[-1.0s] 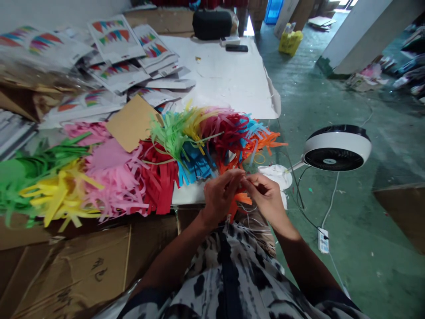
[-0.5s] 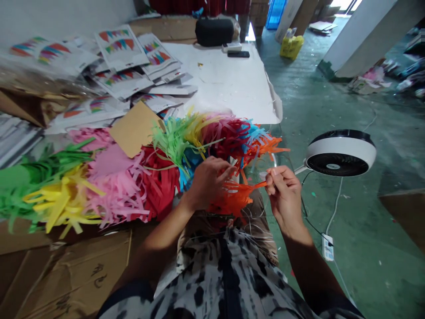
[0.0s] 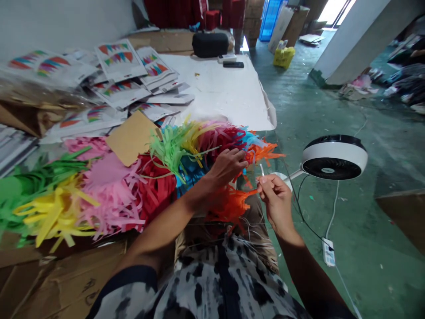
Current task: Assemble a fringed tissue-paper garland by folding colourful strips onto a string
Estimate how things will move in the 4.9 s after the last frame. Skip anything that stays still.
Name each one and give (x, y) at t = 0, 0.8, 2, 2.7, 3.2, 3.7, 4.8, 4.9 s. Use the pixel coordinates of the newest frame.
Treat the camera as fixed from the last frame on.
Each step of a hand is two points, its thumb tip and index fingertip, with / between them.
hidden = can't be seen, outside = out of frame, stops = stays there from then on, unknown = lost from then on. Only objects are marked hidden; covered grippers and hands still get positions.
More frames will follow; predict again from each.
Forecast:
white string: (262, 171) (272, 175) (250, 174) (252, 177) (255, 173) (266, 168) (256, 172) (257, 173)
orange paper tassel: (230, 204) (232, 209) (231, 210) (233, 213) (232, 216) (235, 215) (230, 217) (229, 217)
blue paper tassel: (249, 140) (249, 129) (231, 186) (233, 190) (235, 192) (242, 190) (224, 189) (225, 189)
left hand: (243, 165)/(245, 166) (239, 98)/(238, 101) (247, 171)/(240, 168) (249, 176)/(243, 176) (253, 185)/(241, 178) (256, 191)/(249, 195) (224, 159)/(224, 163) (228, 157)/(228, 160)
right hand: (262, 178)/(258, 182) (272, 185)/(266, 186) (250, 182)/(247, 186) (250, 181)/(250, 189) (249, 182)/(250, 182) (262, 175)/(258, 177) (254, 178)/(251, 183) (255, 179)/(252, 183)

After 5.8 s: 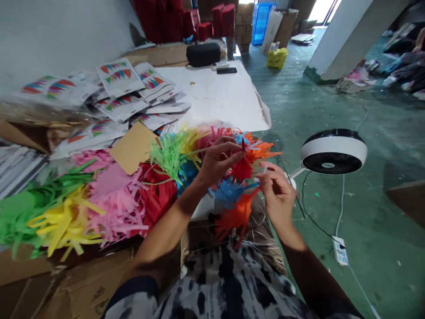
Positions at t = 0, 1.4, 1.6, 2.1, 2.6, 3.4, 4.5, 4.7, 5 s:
white string: (263, 172) (248, 173) (248, 173) (250, 171) (246, 175) (247, 179) (247, 175) (253, 168) (268, 158)
blue paper tassel: (230, 192) (225, 202) (225, 204) (225, 203) (224, 204) (224, 204) (228, 206) (230, 203) (235, 197)
dark red paper tassel: (242, 165) (232, 183) (234, 184) (234, 184) (232, 188) (234, 188) (237, 187) (235, 186) (227, 185)
left hand: (245, 154)/(245, 152) (247, 170)/(241, 167) (248, 171)/(246, 169) (246, 170)/(242, 169) (246, 176)/(242, 171) (250, 180)/(246, 174) (249, 170)/(250, 172) (250, 175)/(251, 166) (228, 179)/(229, 186)
right hand: (261, 176)/(256, 179) (247, 177)/(246, 182) (248, 178)/(247, 182) (250, 179)/(248, 184) (247, 181)/(245, 187) (248, 180)/(253, 191) (248, 177)/(249, 176) (253, 172)/(252, 176) (264, 165)/(263, 169)

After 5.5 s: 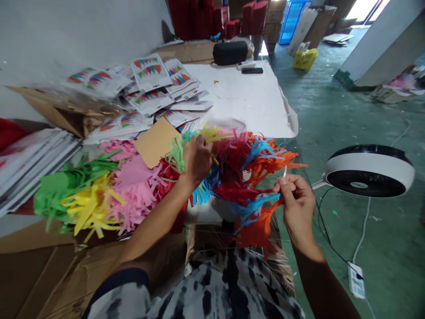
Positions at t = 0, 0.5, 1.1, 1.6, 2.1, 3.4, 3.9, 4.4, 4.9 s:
white string: (285, 173) (285, 173) (291, 177) (291, 177) (280, 180) (258, 180) (255, 181) (258, 179) (261, 180)
blue paper tassel: (251, 210) (253, 210) (255, 212) (256, 213) (253, 213) (246, 220) stops
dark red paper tassel: (236, 193) (237, 192) (239, 196) (239, 196) (243, 199) (237, 208) stops
pink paper tassel: (228, 140) (228, 140) (231, 132) (221, 126) (244, 170) (246, 189) stops
left hand: (212, 148)/(215, 151) (225, 159)/(226, 161) (227, 120)/(227, 119) (190, 88)/(193, 90) (268, 168)/(266, 167) (261, 171)/(260, 169) (256, 169)/(254, 167) (259, 170)/(253, 167) (265, 177)/(263, 176)
right hand: (282, 178)/(279, 184) (282, 179)/(280, 185) (288, 184)/(285, 188) (288, 184)/(285, 189) (276, 186)/(275, 189) (258, 186)/(258, 189) stops

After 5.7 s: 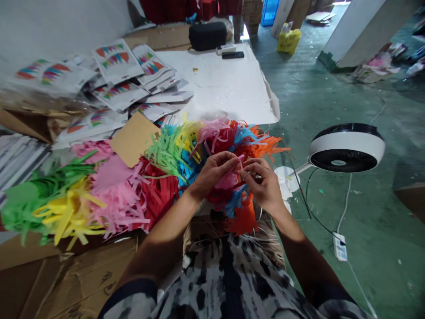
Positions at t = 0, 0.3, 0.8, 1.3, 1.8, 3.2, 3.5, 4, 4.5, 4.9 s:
white string: (241, 167) (242, 167) (244, 169) (245, 166) (253, 159) (259, 155) (259, 157) (249, 159) (239, 161) (230, 163)
orange paper tassel: (243, 218) (243, 218) (243, 218) (244, 218) (251, 217) (251, 214) (251, 215) stops
dark red paper tassel: (220, 198) (220, 198) (221, 198) (223, 198) (228, 198) (217, 200) (218, 201) (219, 202) (219, 203) (215, 206)
pink paper tassel: (228, 181) (227, 182) (229, 184) (229, 179) (235, 179) (215, 184) (215, 185) (217, 186) (217, 186) (215, 192)
yellow paper tassel: (188, 136) (188, 136) (188, 136) (188, 136) (188, 136) (188, 136) (187, 132) (179, 131) (186, 138) (218, 175)
left hand: (241, 159)/(238, 164) (243, 165)/(238, 166) (247, 171)/(244, 164) (248, 174)/(243, 165) (251, 180)/(247, 180) (190, 156)/(200, 152) (197, 150)/(199, 151) (160, 109)/(164, 110) (163, 103)/(178, 111) (230, 150)/(236, 151)
right hand: (240, 172)/(241, 175) (242, 171)/(243, 176) (244, 172)/(245, 176) (243, 171)/(244, 171) (252, 161)/(252, 162) (255, 159)/(253, 163) (254, 160)/(253, 164) (255, 160)/(253, 165) (255, 161)/(253, 166) (231, 169)/(232, 170)

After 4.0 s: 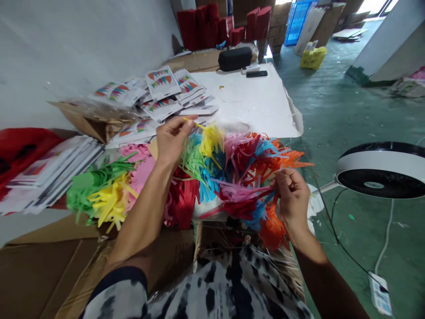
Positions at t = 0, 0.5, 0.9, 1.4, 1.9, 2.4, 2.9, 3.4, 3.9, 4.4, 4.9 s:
white string: (272, 169) (262, 171) (254, 172) (254, 173) (255, 173) (255, 171) (263, 168) (256, 173) (258, 175) (258, 176) (269, 166)
yellow paper tassel: (211, 140) (221, 147) (246, 181) (241, 183) (242, 184) (246, 179) (248, 178) (248, 182) (249, 184) (252, 183) (258, 177)
left hand: (199, 121)/(200, 122) (206, 118)/(214, 123) (255, 160)/(260, 161) (244, 164)/(254, 161) (246, 167)/(257, 164) (258, 171)/(252, 172) (257, 168)/(250, 168) (255, 173)/(251, 174) (259, 171)/(254, 176) (260, 168)/(257, 168) (270, 178)/(267, 167)
right hand: (278, 171)/(276, 176) (279, 172)/(276, 176) (255, 177)/(254, 179) (253, 179)/(253, 182) (254, 178)/(255, 183) (253, 176)/(253, 179) (260, 172)/(260, 173) (256, 176)/(256, 179) (258, 176)/(258, 179) (258, 177)/(260, 175) (268, 169)/(269, 171)

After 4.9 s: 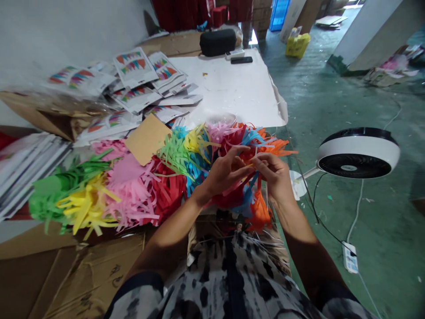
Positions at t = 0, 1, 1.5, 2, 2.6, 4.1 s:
white string: (254, 157) (272, 147) (269, 151) (252, 157) (233, 163) (240, 161)
blue paper tassel: (247, 200) (248, 197) (248, 202) (247, 201) (240, 208) (241, 207)
pink paper tassel: (232, 189) (228, 188) (225, 190) (224, 189) (220, 192) (223, 190)
yellow paper tassel: (243, 168) (218, 183) (218, 180) (218, 179) (218, 183) (225, 181)
light green paper tassel: (174, 153) (174, 153) (167, 147) (137, 113) (220, 174) (223, 173)
left hand: (255, 169)/(252, 158) (197, 174)/(199, 170) (167, 136)/(162, 137) (139, 117)/(132, 118) (230, 153)/(231, 153) (223, 154)/(224, 155)
right hand: (253, 160)/(254, 162) (268, 152)/(268, 156) (263, 156)/(264, 160) (261, 158)/(260, 161) (233, 171)/(233, 174) (237, 170)/(238, 172)

